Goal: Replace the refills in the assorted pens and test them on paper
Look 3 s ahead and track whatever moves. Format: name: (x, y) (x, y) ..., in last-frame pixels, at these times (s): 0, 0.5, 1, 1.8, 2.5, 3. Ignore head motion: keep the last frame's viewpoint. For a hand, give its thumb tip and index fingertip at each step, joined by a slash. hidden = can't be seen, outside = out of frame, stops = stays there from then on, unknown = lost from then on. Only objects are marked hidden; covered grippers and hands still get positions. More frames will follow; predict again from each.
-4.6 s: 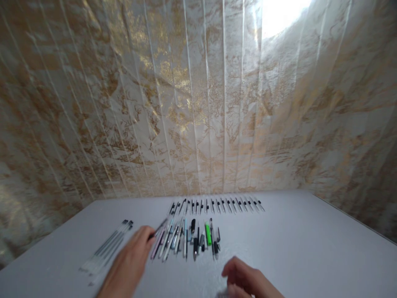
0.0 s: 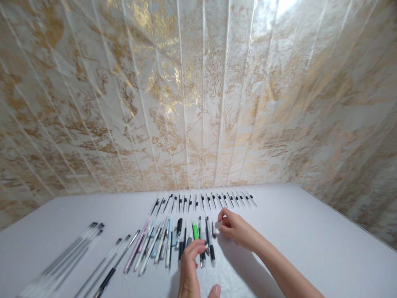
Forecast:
right hand: (223, 230)/(218, 225) (222, 236)/(219, 229) (223, 230)/(204, 212) (224, 228)/(211, 208) (237, 235)/(228, 220) (246, 242)/(236, 230)

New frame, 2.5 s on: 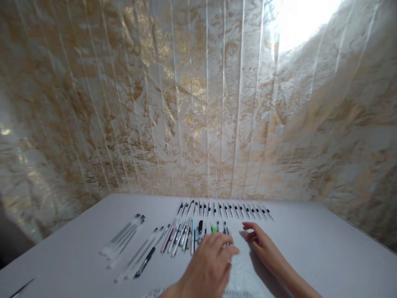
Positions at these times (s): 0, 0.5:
left hand: (223, 261)/(237, 252) (140, 243)/(134, 227)
right hand: (252, 241)/(244, 227) (261, 248)/(251, 237)

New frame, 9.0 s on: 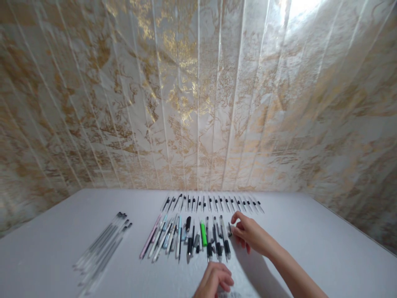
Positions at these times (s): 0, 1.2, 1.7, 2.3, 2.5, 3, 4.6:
pen refill in clear sleeve: hidden hidden hidden hidden hidden (181, 252) (223, 272)
right hand: (233, 231)/(232, 227) (237, 233)/(230, 227) (234, 232)/(230, 231) (232, 230)/(233, 231) (241, 239)/(244, 244) (235, 247)/(240, 267) (237, 253)/(247, 270)

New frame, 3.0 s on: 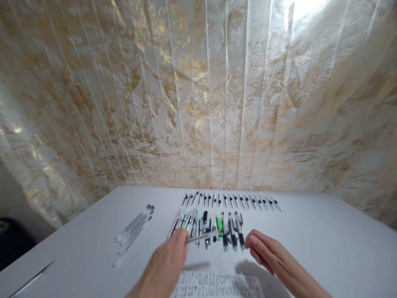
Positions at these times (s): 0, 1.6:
pen refill in clear sleeve: (200, 238) (238, 259)
left hand: (180, 244)/(186, 248) (227, 265)/(229, 261)
right hand: (248, 236)/(253, 255) (250, 243)/(261, 260)

